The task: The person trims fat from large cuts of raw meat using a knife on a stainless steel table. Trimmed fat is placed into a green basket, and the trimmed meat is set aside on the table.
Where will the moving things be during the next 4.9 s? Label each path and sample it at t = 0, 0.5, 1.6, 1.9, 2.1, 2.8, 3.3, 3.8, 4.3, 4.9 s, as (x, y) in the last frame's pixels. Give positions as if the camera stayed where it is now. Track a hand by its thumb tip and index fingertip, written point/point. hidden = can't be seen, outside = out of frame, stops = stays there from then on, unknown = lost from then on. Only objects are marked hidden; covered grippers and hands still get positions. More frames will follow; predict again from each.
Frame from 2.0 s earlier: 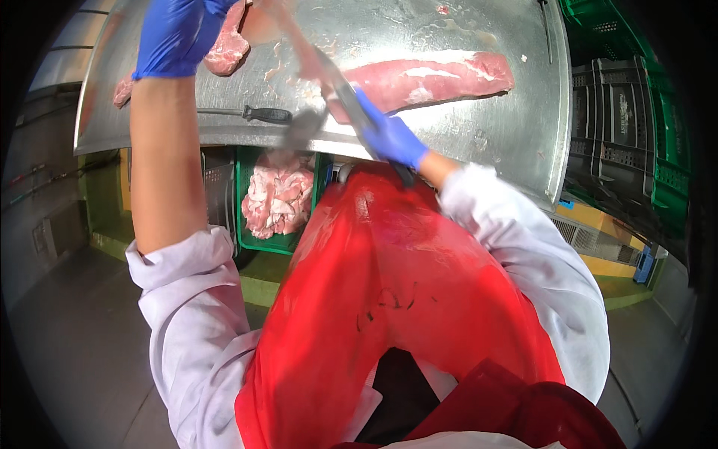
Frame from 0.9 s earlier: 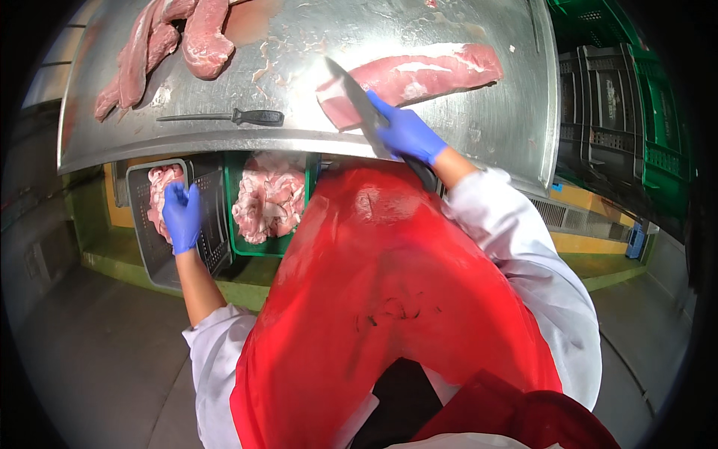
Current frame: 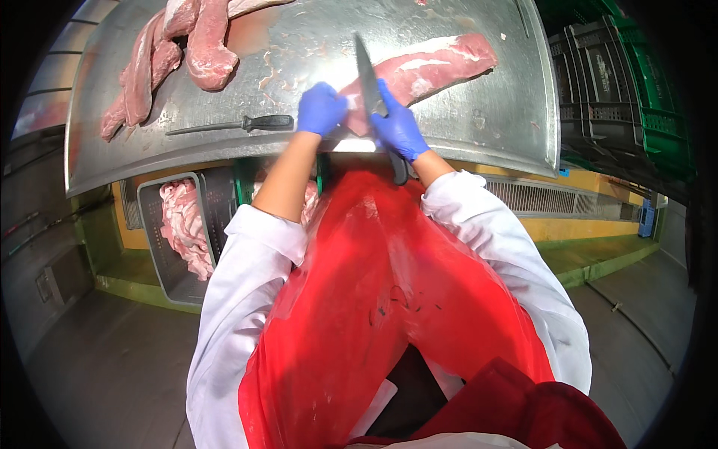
large butcher knife: (374, 95) (354, 102) (473, 75) (477, 129) (531, 98) (476, 79) (448, 58) (435, 87) (418, 93) (387, 131)
long pink pork loin: (417, 74) (417, 73) (415, 74) (420, 82) (436, 82) (416, 78) (412, 79) (402, 80) stops
long strip of fat: hidden hidden hidden hidden hidden hidden hidden (411, 26) (413, 18) outside
left hand: (346, 100)/(332, 98) (341, 96)/(333, 103) (372, 109)/(362, 90) (390, 101)/(377, 93) (448, 55)/(429, 48) (430, 41)/(418, 45) (434, 36)/(430, 38) (418, 14)/(417, 17) outside outside
right hand: (377, 115)/(385, 80) (368, 127)/(367, 97) (471, 74)/(472, 54) (489, 140)/(487, 109) (529, 119)/(536, 89) (482, 86)/(466, 57) (456, 71)/(448, 42) (442, 97)/(434, 66) (428, 107)/(418, 75) (400, 137)/(380, 105)

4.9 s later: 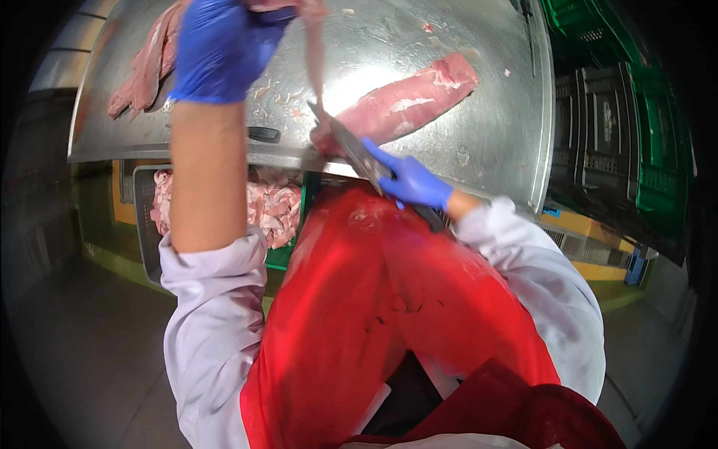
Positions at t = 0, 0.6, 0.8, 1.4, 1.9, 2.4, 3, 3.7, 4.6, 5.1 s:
large butcher knife: (361, 159) (404, 101) (404, 80) (466, 191) (530, 163) (526, 163) (493, 147) (481, 160) (490, 91) (577, 160)
long pink pork loin: (395, 108) (395, 108) (388, 105) (457, 96) (457, 96) (510, 83) hidden hidden hidden hidden
fat-covered pork loin: hidden hidden hidden hidden hidden hidden outside outside (442, 110) (476, 133)
long strip of fat: (314, 39) (232, 235) hidden hidden hidden hidden hidden hidden hidden hidden
left hand: outside (202, 226)/(184, 214) (350, 148)/(344, 112) (348, 58)/(360, 57) (513, 43)/(493, 16) (487, 75)/(476, 59) (433, 46)/(418, 16) outside (418, 159)/(408, 127) (453, 144)/(461, 114)
right hand: (372, 167)/(359, 132) (412, 124)/(408, 88) (415, 116)/(413, 80) (466, 226)/(478, 192) (529, 203)/(540, 177) (525, 195)/(533, 170) (496, 181)/(504, 151) (477, 195)/(491, 168) (494, 110)/(503, 90) (573, 163)/(586, 145)

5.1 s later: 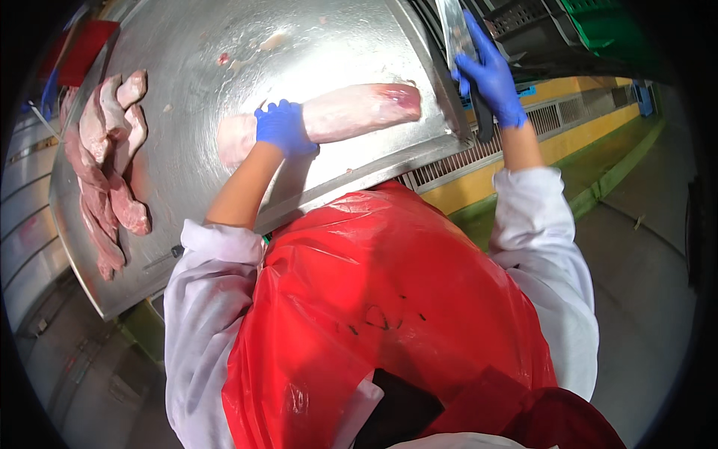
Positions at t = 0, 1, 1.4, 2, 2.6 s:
large butcher knife: (460, 47) (415, 110) (403, 101) (335, 76) (368, 133)
fat-covered pork loin: (323, 119) (319, 132) (309, 128) (303, 121) (290, 122)
left hand: (318, 142)/(305, 107) (358, 80)/(353, 79) (337, 77)/(331, 78) (325, 62)/(318, 64) (302, 39)/(296, 39)
right hand: (455, 58)/(461, 18) (429, 120)/(413, 92) (417, 109)/(393, 82) (366, 102)/(341, 79) (368, 135)/(346, 108)

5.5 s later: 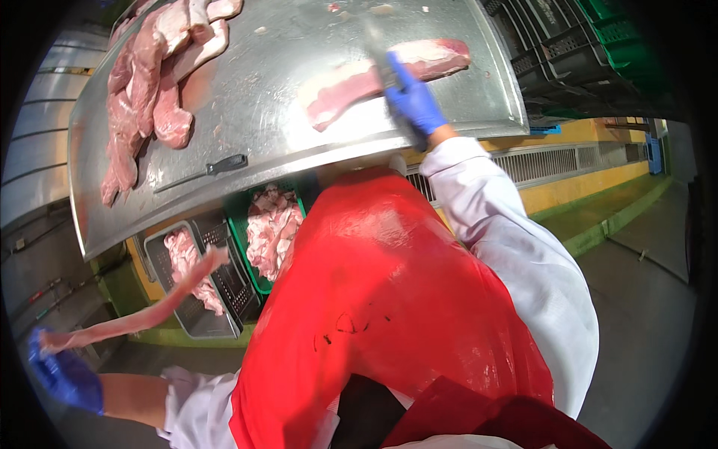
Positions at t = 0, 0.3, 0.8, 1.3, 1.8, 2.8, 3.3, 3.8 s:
large butcher knife: (388, 76) (462, 52) (439, 89) (476, 107) (418, 39) (404, 83) (382, 66) (382, 111)
fat-covered pork loin: (379, 79) (379, 79) (379, 79) (379, 84) (369, 85) (365, 79) stops
thin strip of fat: hidden hidden hidden hidden hidden (384, 35) (386, 31) (365, 31)
right hand: (389, 85)/(392, 53) (470, 76)/(471, 50) (435, 99)/(446, 74) (471, 129)/(483, 101) (420, 60)/(425, 35) (409, 94)/(403, 63) (390, 85)/(386, 56) (385, 112)/(380, 81)

